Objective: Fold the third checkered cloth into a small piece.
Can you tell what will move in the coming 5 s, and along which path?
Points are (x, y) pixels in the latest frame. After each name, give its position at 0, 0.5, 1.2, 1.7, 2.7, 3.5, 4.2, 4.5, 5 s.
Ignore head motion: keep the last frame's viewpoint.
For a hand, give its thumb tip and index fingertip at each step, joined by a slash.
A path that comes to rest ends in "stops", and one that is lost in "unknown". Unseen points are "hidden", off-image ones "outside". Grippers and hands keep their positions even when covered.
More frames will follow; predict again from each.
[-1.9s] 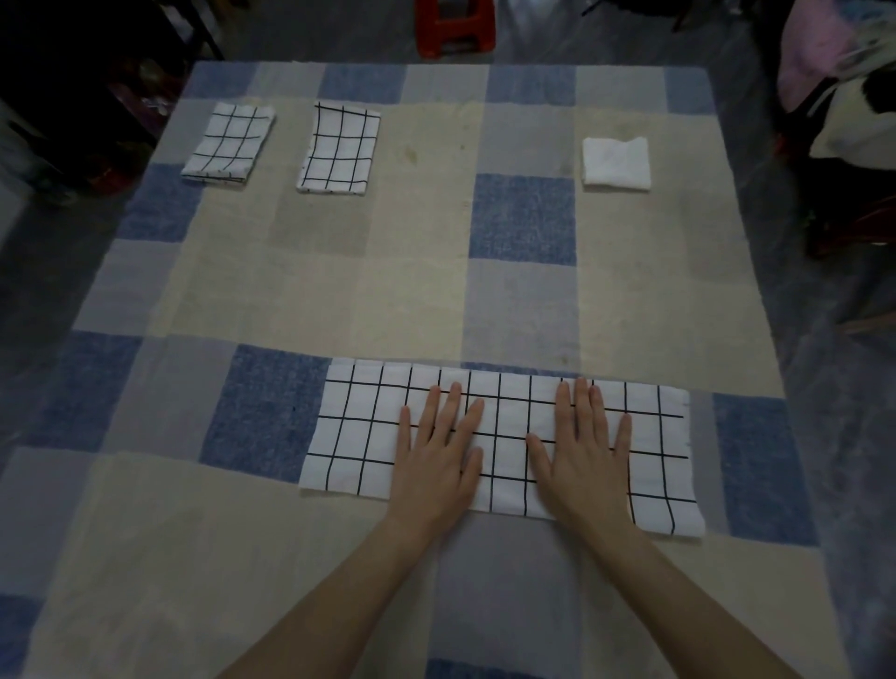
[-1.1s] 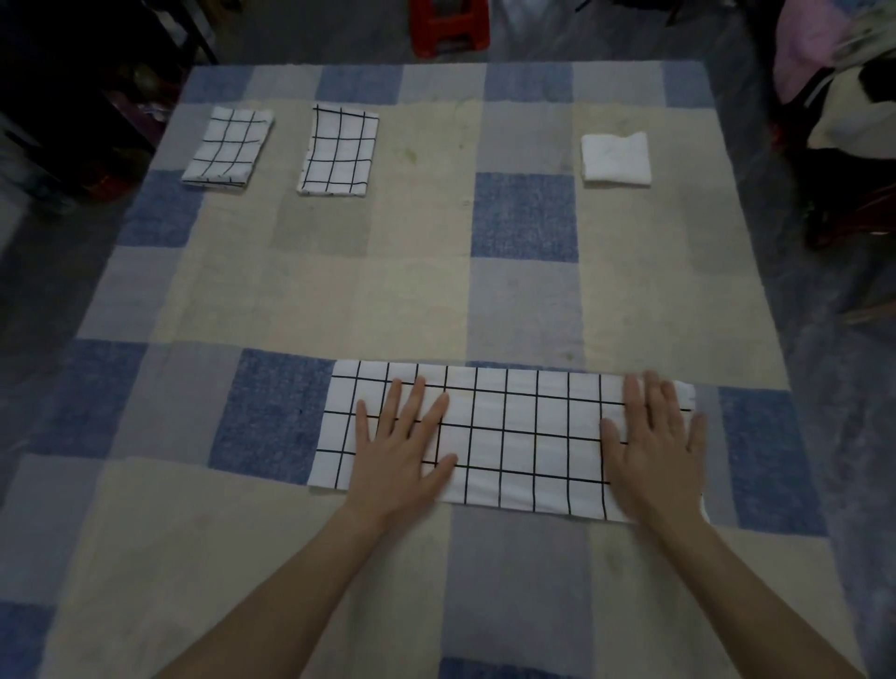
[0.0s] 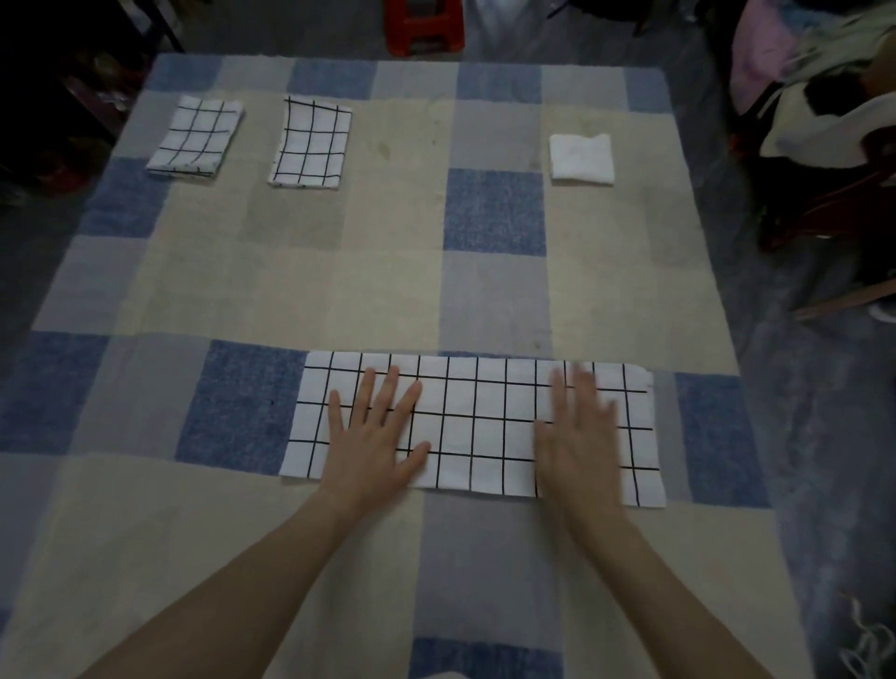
white checkered cloth: (475, 426) (475, 426) (475, 426) (475, 426) (545, 424) (552, 427) (562, 430) (556, 436) (564, 437)
left hand: (425, 442)/(413, 385) (412, 439)/(406, 386) (520, 480)/(526, 432) (333, 447)/(288, 408) (499, 453)/(509, 443) (484, 503)/(530, 451) (506, 493)/(519, 461) (512, 488)/(528, 442) (489, 444)/(485, 438)
right hand: (548, 421)/(565, 375) (546, 411)/(571, 367) (582, 412)/(615, 371) (584, 414)/(617, 373) (526, 419)/(512, 446) (657, 455)/(657, 475) (498, 442)/(480, 404) (514, 385)/(501, 348) (525, 403)/(478, 361)

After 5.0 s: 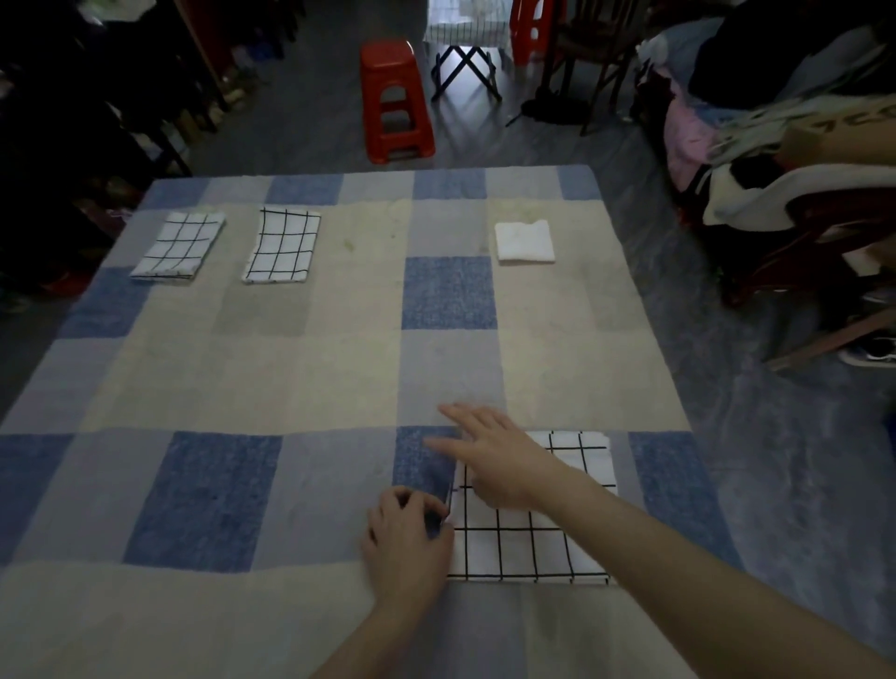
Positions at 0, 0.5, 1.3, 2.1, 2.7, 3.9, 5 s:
white checkered cloth: (533, 508) (490, 441) (463, 519) (463, 507) (458, 502) (494, 593) outside
left hand: (447, 521)/(442, 515) (416, 420)/(428, 418) (399, 576)/(402, 575) (456, 533)/(463, 490) (433, 492)/(423, 441) outside outside
right hand: (481, 474)/(431, 435) (495, 388)/(496, 381) (502, 581)/(501, 560) (486, 494)/(495, 442) (482, 510)/(493, 455) outside outside

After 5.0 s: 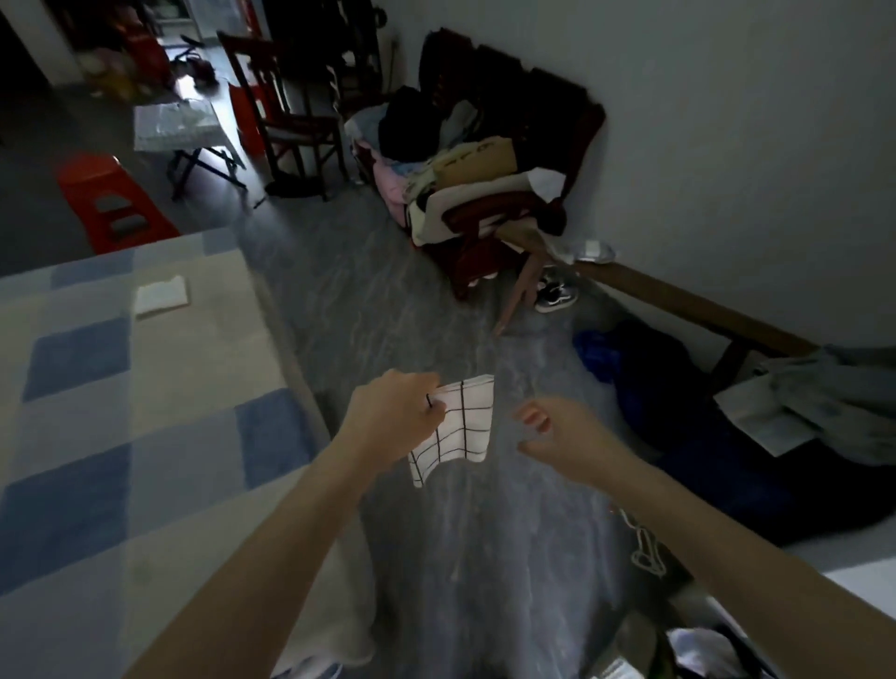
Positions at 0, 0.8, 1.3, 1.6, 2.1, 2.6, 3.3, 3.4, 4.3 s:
white checkered cloth: (454, 424) (406, 218) (390, 164) (389, 129) (339, 109) (256, 81) (152, 73) (138, 74) (6, 119)
left hand: (439, 394)/(429, 400) (395, 209)/(391, 211) (377, 161)/(373, 163) (375, 130)/(372, 129) (324, 111)/(322, 112) (242, 86)/(239, 86) (135, 83)/(134, 81) (120, 84)/(118, 83) outside
right hand: (520, 443)/(517, 423) (450, 218)/(450, 211) (418, 159)/(418, 156) (408, 129)/(405, 128) (357, 108)/(352, 108) (264, 75)/(258, 74) (149, 78)/(135, 76) (130, 77)/(114, 76) outside

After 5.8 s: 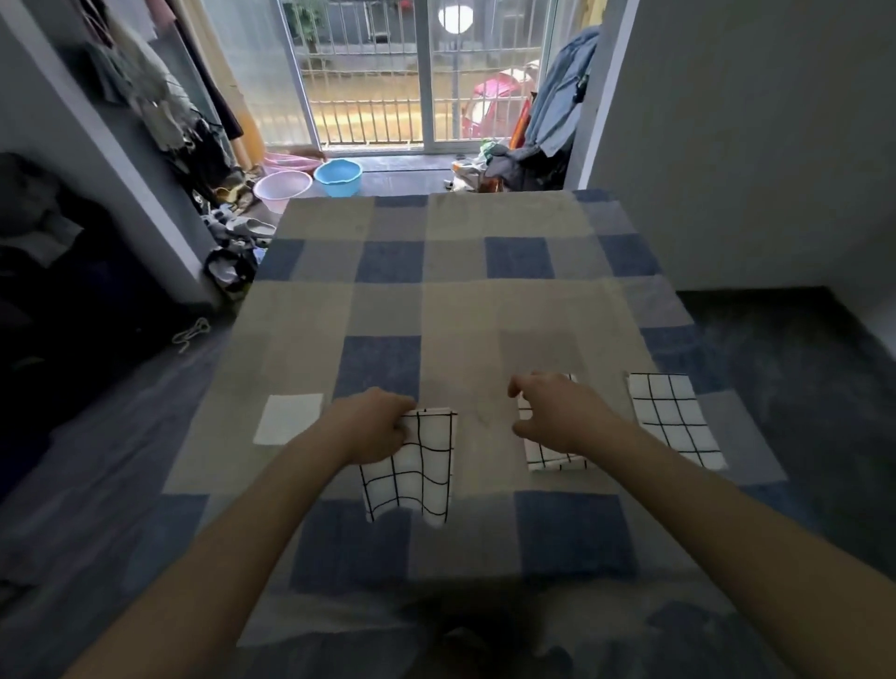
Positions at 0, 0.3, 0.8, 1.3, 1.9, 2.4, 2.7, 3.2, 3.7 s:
white checkered cloth: (410, 465) (424, 434) (426, 420) (431, 407) (432, 414) stops
small plain white cloth: (288, 419) (288, 419) (288, 419) (288, 419) (291, 425) (298, 418) (299, 425) (322, 410) (331, 406)
left hand: (401, 427)/(404, 431) (420, 390)/(420, 398) (424, 379)/(428, 385) (436, 373)/(439, 346) (279, 409)/(246, 412) (307, 416)/(277, 412) (299, 410)/(307, 389) (332, 384)/(347, 389) (351, 413)/(357, 393)
right hand: (514, 423)/(509, 390) (501, 383)/(501, 359) (496, 373)/(497, 358) (487, 381)/(489, 366) (457, 404)/(460, 394) (440, 392)/(443, 381) (438, 396)/(440, 385) (440, 399)/(445, 389) (472, 418)/(475, 412)

